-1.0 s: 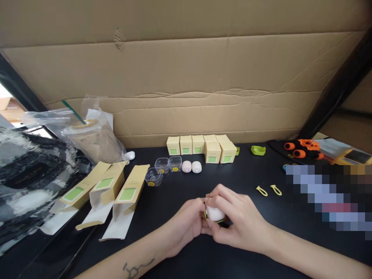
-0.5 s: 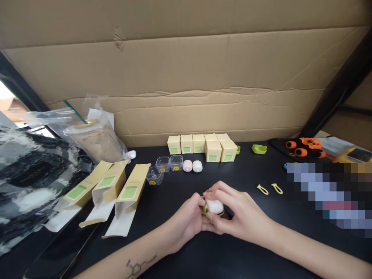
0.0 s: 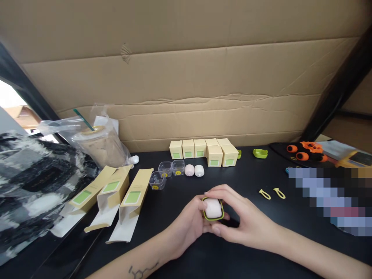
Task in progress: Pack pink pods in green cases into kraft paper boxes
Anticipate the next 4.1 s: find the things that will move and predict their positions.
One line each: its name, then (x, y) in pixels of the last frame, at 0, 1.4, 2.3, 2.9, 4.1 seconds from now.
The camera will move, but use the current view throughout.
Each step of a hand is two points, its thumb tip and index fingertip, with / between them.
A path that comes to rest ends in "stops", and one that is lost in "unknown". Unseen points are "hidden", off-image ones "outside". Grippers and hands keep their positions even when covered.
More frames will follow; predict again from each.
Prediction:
pink pod: (213, 208) (219, 186) hidden hidden hidden
green case lid with yellow loop: (213, 211) (230, 188) (223, 194) (220, 204) (218, 208)
clear plastic case cup: (158, 181) (173, 193) (220, 214) (216, 217) (214, 219)
left hand: (211, 205)/(218, 203) (172, 199)/(176, 202) (215, 226)/(216, 199) (222, 227)/(211, 191) (221, 236)/(215, 191)
right hand: (218, 223)/(206, 201) (223, 189)/(219, 179) (223, 205)/(217, 183) (223, 216)/(213, 197) (220, 221)/(213, 207)

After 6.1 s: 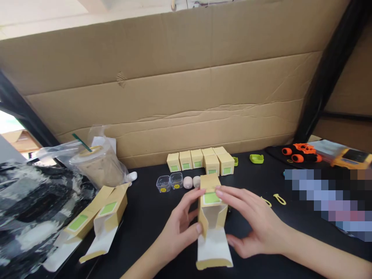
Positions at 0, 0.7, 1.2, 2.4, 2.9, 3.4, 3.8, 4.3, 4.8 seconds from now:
green case lid with yellow loop: (223, 196) (223, 196) (223, 196) (223, 196) (223, 196) (223, 196) (222, 197) (224, 195) (221, 184)
clear plastic case cup: hidden hidden hidden hidden hidden hidden (224, 207) (218, 198) (214, 190)
kraft paper box with green label: (212, 206) (205, 202) (205, 204) (206, 204) (206, 204) (202, 204) (197, 204) (217, 222) (224, 226)
left hand: (203, 224)/(206, 195) (202, 213)/(198, 193) (201, 208)/(201, 200) (211, 234)/(200, 206) (210, 227)/(201, 207) (205, 216)/(188, 188) (200, 211)/(189, 189) (215, 242)/(204, 207) (223, 249)/(210, 212)
right hand: (227, 231)/(216, 201) (228, 232)/(214, 219) (230, 231)/(216, 224) (226, 226)/(219, 217) (226, 224)/(220, 221) (227, 222)/(218, 224) (229, 205)/(220, 195) (227, 206)/(221, 193) (222, 195)/(219, 175)

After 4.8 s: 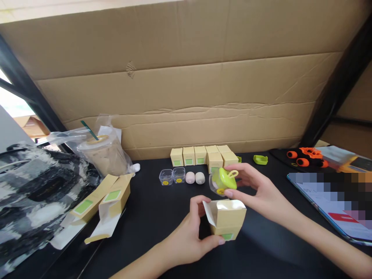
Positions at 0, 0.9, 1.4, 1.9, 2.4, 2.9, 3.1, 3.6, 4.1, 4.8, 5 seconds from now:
green case lid with yellow loop: (226, 179) (224, 211) (221, 217) hidden hidden hidden hidden hidden hidden hidden hidden
kraft paper box with green label: (226, 220) (225, 225) (226, 226) (228, 222) (227, 222) (225, 219) (224, 219) (224, 220) (224, 221) (204, 157) (198, 159)
left hand: (223, 242)/(212, 206) (225, 242)/(213, 206) (224, 241)/(213, 206) (223, 250)/(218, 206) (218, 236)/(219, 213) (217, 231)/(209, 202) (218, 232)/(208, 201) (216, 233)/(217, 204) (216, 236)/(217, 209) (197, 199)/(196, 196) (199, 204)/(200, 203)
right hand: (225, 191)/(223, 171) (229, 226)/(217, 203) (228, 226)/(217, 207) (240, 198)/(224, 193) (241, 206)/(224, 193) (229, 196)/(222, 199) (226, 195)/(221, 201) (223, 196)/(219, 202) (223, 200)/(220, 203) (203, 160)/(203, 149) (196, 157)/(195, 151)

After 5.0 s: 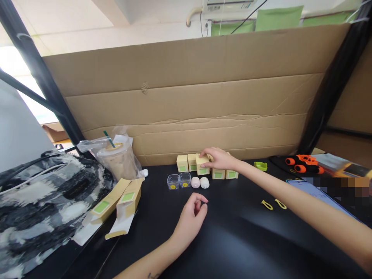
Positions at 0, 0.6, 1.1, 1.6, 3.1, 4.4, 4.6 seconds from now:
green case lid: (260, 166) (260, 166) (260, 166) (260, 166) (260, 166) (225, 207) (217, 207)
left hand: (206, 205)/(206, 205) (206, 208)/(209, 208) (207, 209)/(210, 210) (193, 194)/(195, 194) (175, 188)/(173, 182) (220, 202)/(218, 198) (214, 204)/(214, 199)
right hand: (201, 163)/(200, 157) (205, 169)/(203, 164) (210, 173)/(205, 166) (224, 220)/(222, 221) (225, 222)/(221, 221) (235, 220)/(221, 188) (252, 208)/(238, 202)

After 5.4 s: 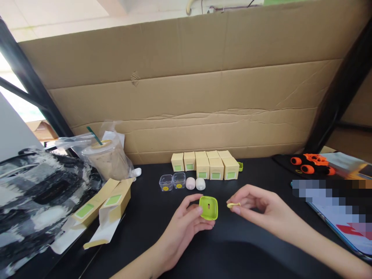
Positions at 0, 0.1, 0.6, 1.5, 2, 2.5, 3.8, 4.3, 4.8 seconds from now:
green case lid: (209, 208) (211, 208) (219, 215) (221, 214) (216, 223) (225, 235) (220, 224) (215, 221) (213, 222)
yellow loop strap: (234, 205) (226, 213) hidden hidden hidden (225, 231) (219, 222) (214, 221) (212, 221)
white pod: (201, 184) (201, 184) (201, 184) (201, 184) (201, 184) (201, 184) (201, 184) (200, 184) (218, 188)
left hand: (205, 208)/(204, 197) (209, 211)/(208, 198) (219, 222)/(217, 210) (219, 223)/(218, 211) (215, 233)/(208, 225) (214, 238)/(212, 240) (219, 224)/(219, 213) (214, 222)/(220, 218) (206, 212)/(219, 224)
right hand: (232, 207)/(232, 207) (225, 213)/(227, 214) (222, 214)/(221, 218) (222, 214)/(220, 219) (224, 233)/(223, 214) (222, 251)/(215, 219) (224, 238)/(210, 211) (198, 194)/(198, 181) (218, 192)/(213, 182)

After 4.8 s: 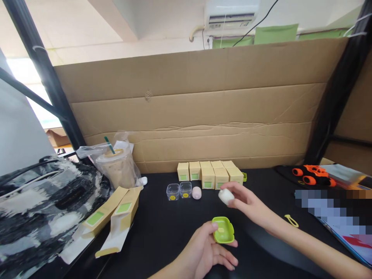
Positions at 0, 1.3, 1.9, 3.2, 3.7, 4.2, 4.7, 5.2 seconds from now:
green case lid: (223, 230) (231, 243) (227, 247) (231, 244) (242, 212) (237, 206) (231, 206) (226, 228)
yellow loop strap: (222, 229) hidden hidden hidden hidden (248, 209) (239, 201) (228, 223)
white pod: (226, 196) (231, 233) (227, 242) (222, 243) (233, 211) (230, 209) (225, 212) hidden
clear plastic case cup: (173, 192) (173, 192) (173, 192) (173, 192) (173, 197) (173, 203) (222, 235) (224, 245)
left hand: (216, 220)/(229, 233) (220, 224)/(240, 245) (219, 227)/(229, 240) (220, 219)/(235, 240) (192, 199)/(192, 191) (178, 211)/(174, 200) (230, 254)/(224, 226) (232, 259)/(221, 231)
right hand: (226, 200)/(221, 191) (228, 242)/(221, 224) (231, 244)/(215, 232) (237, 261)/(221, 228) (236, 224)/(233, 205) (235, 215)/(228, 197) (232, 218)/(227, 196) (227, 243)/(218, 218)

